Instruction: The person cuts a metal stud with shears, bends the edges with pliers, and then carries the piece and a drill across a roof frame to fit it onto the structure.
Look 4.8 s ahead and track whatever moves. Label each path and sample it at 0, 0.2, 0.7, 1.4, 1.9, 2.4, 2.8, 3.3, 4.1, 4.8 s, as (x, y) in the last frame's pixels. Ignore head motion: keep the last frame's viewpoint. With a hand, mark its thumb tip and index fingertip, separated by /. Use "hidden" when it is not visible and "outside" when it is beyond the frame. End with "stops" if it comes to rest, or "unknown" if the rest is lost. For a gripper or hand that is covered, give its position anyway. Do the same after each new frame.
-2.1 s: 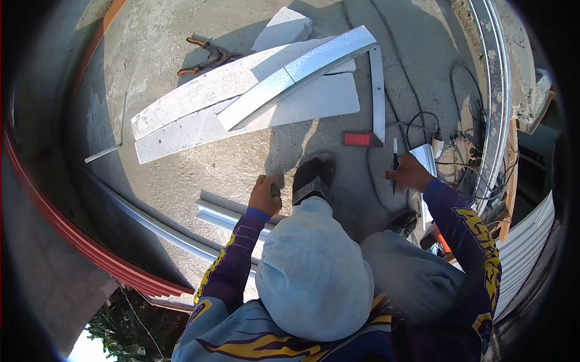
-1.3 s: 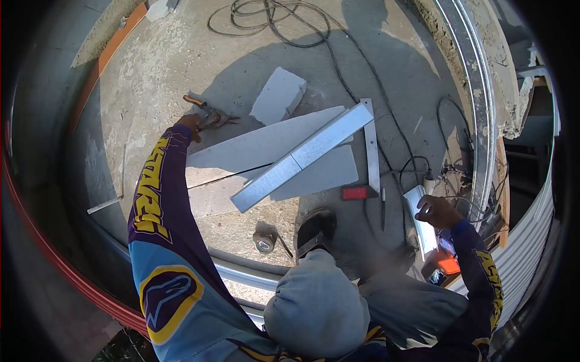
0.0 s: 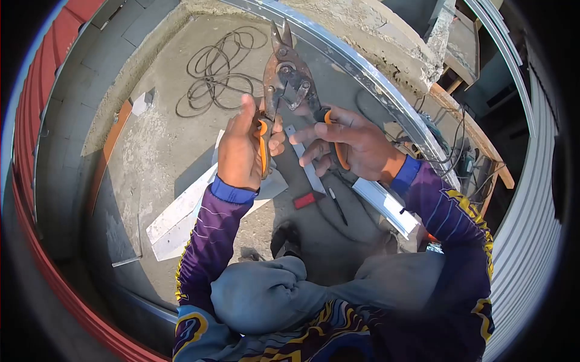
orange-handled tin snips: (292, 95) (325, 97) (344, 127) (367, 150) (364, 171) (339, 189) (340, 197) stops
galvanized metal stud: (226, 175) (226, 175) (226, 175) (228, 169) (246, 180) (259, 179) (294, 176) (298, 174) (301, 175) (303, 175)
left hand: (259, 102)/(279, 107) (305, 106)/(318, 111) (314, 137)/(335, 136) (226, 200)/(213, 188) (243, 212)/(222, 182) (256, 211)/(234, 193) (291, 211)/(283, 184) (290, 213)/(290, 189) stops
right hand: (321, 127)/(303, 125) (342, 143)/(330, 138) (350, 153)/(329, 144) (371, 163)/(366, 149) (366, 191)/(364, 172) (347, 215)/(341, 181) (351, 222)/(343, 195) (358, 220)/(346, 192) stops

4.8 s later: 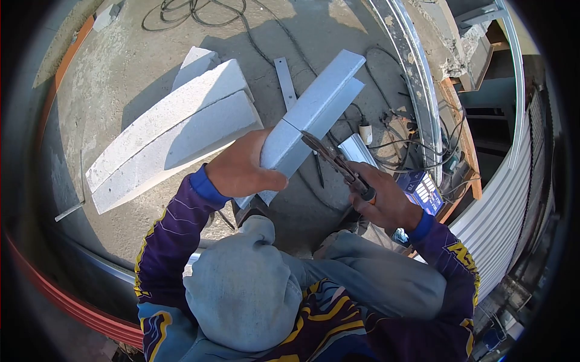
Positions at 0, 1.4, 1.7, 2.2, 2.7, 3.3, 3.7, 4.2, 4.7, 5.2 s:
orange-handled tin snips: (341, 165) (346, 166) (342, 168) (342, 167) (341, 165) (336, 171) (338, 168) (340, 168) (339, 165) (338, 129)
galvanized metal stud: (301, 127) (311, 118) (310, 119) (314, 120) (310, 122) (308, 125) (312, 123) (318, 123) (310, 115) (295, 71)
left hand: (285, 185)/(281, 143) (284, 162)/(294, 116) (274, 160)/(286, 111) (278, 167)/(292, 113) (292, 171)/(279, 109) (285, 185)/(285, 118) (290, 181)/(281, 112) (297, 182)/(282, 112) (291, 178)/(280, 106) (268, 146)/(276, 90)
right hand: (355, 198)/(349, 163) (353, 198)/(350, 172) (351, 202)/(351, 183) (349, 200)/(346, 179) (347, 199)/(346, 176) (350, 208)/(347, 171) (341, 202)/(344, 174) (345, 200)/(350, 189) (352, 206)/(347, 176) (371, 196)/(358, 150)

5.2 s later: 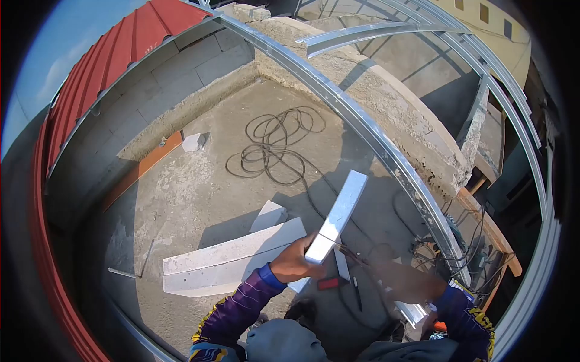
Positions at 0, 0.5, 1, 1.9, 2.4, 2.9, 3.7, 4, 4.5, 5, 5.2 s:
orange-handled tin snips: (362, 260) (382, 236) (393, 233) (415, 238) (376, 279) (377, 277) (376, 279) stops
galvanized metal stud: (333, 228) (334, 244) (342, 252) (329, 247) (352, 251) (353, 251) (351, 253) (352, 251) stops
left hand: (317, 268)/(323, 239) (339, 276)/(351, 253) (314, 319)/(324, 296) (315, 276)/(317, 257) (339, 284)/(342, 263) (337, 284)/(341, 262) (337, 282)/(336, 263) (338, 281)/(337, 268) (336, 272)/(340, 255) (331, 272)/(341, 246) (333, 274)/(336, 244)
right hand: (386, 299)/(377, 272) (369, 280)/(367, 267) (379, 280)/(387, 251) (409, 270)/(415, 243) (384, 302)/(383, 276) (384, 300)/(381, 276) (383, 301)/(379, 282) (383, 300)/(380, 286) (381, 302)/(381, 290) stops

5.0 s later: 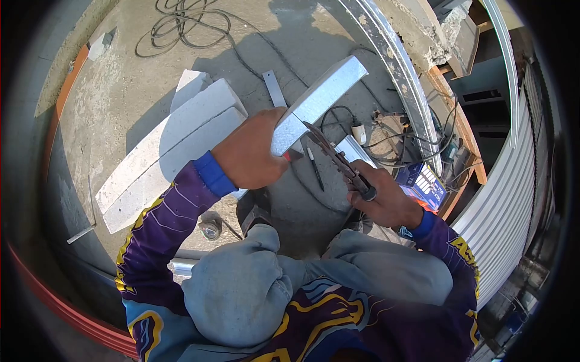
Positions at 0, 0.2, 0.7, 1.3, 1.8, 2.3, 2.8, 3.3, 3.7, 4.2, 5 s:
orange-handled tin snips: (341, 161) (342, 164) (338, 165) (337, 165) (340, 164) (333, 153) (339, 154) (326, 153) (329, 145) (332, 136) (348, 174)
galvanized metal stud: (307, 110) (308, 113) (310, 118) (308, 117) (311, 119) (293, 105) (310, 109) (301, 118) (302, 110) (280, 93) (272, 77)
left hand: (279, 153)/(289, 112) (282, 156)/(280, 109) (281, 164)/(282, 112) (281, 166)/(278, 111) (283, 166)/(280, 110) (275, 152)/(266, 104) (284, 155)/(275, 100) (289, 165)/(271, 108) (298, 165)/(275, 103) (275, 150)/(288, 106) (277, 145)/(272, 88)
right hand: (353, 195)/(350, 180) (352, 197)/(352, 182) (348, 199)/(343, 178) (351, 196)/(347, 181) (348, 195)/(344, 175) (352, 197)/(346, 155) (343, 183)/(348, 165) (339, 184)/(342, 172) (338, 177)/(344, 157) (346, 181)/(345, 147) (350, 187)/(369, 160)

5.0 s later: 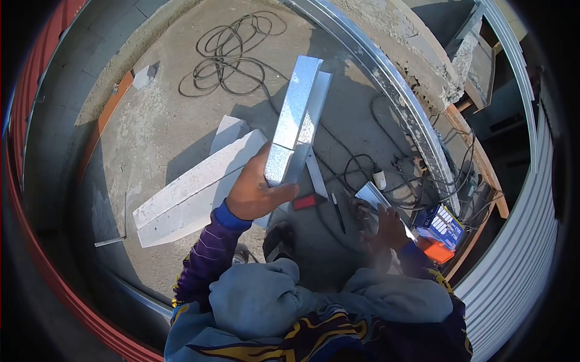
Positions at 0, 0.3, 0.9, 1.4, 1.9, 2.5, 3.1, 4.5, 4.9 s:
galvanized metal stud: (294, 136) (310, 159) (295, 163) (301, 161) (313, 162) (308, 123) (301, 137) (337, 194) (332, 193)
left hand: (296, 190)/(294, 144) (285, 181)/(301, 131) (277, 225)/(289, 166) (285, 213)/(295, 181) (301, 212)/(306, 186) (311, 130)/(319, 140) (339, 172)/(291, 103) (327, 235)/(315, 167) (328, 216)/(317, 167)
right hand: (368, 229)/(387, 204) (402, 125)/(398, 121) (322, 155)/(330, 110) (327, 160)/(348, 84) (336, 157)/(365, 93) (340, 136)/(385, 87) (350, 182)/(375, 97) (356, 239)/(358, 173) (325, 240)/(338, 174)

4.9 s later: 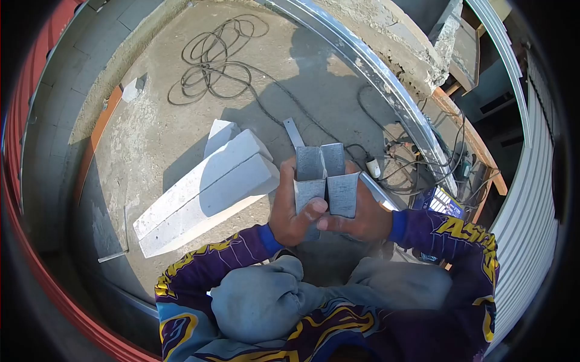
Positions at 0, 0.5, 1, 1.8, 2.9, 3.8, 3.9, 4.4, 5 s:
galvanized metal stud: (324, 181) (322, 175) (312, 170) (298, 165) (317, 165) (296, 184) (294, 193) (229, 174) (228, 173)
short metal stud piece: hidden hidden hidden hidden hidden hidden hidden (338, 142) (338, 170)
left hand: (322, 203)/(308, 158) (323, 202)/(292, 150) (313, 189)/(292, 145) (298, 179)/(276, 134) (312, 198)/(296, 154) (275, 213)/(270, 164) (274, 222)/(265, 171) (267, 210)/(245, 161) (240, 186)/(222, 152)
right hand: (322, 228)/(329, 163) (323, 217)/(324, 157) (316, 210)/(319, 150) (294, 213)/(304, 143) (342, 214)/(334, 152) (335, 183)/(322, 151) (335, 200)/(318, 167) (332, 189)/(322, 154) (340, 199)/(342, 151)

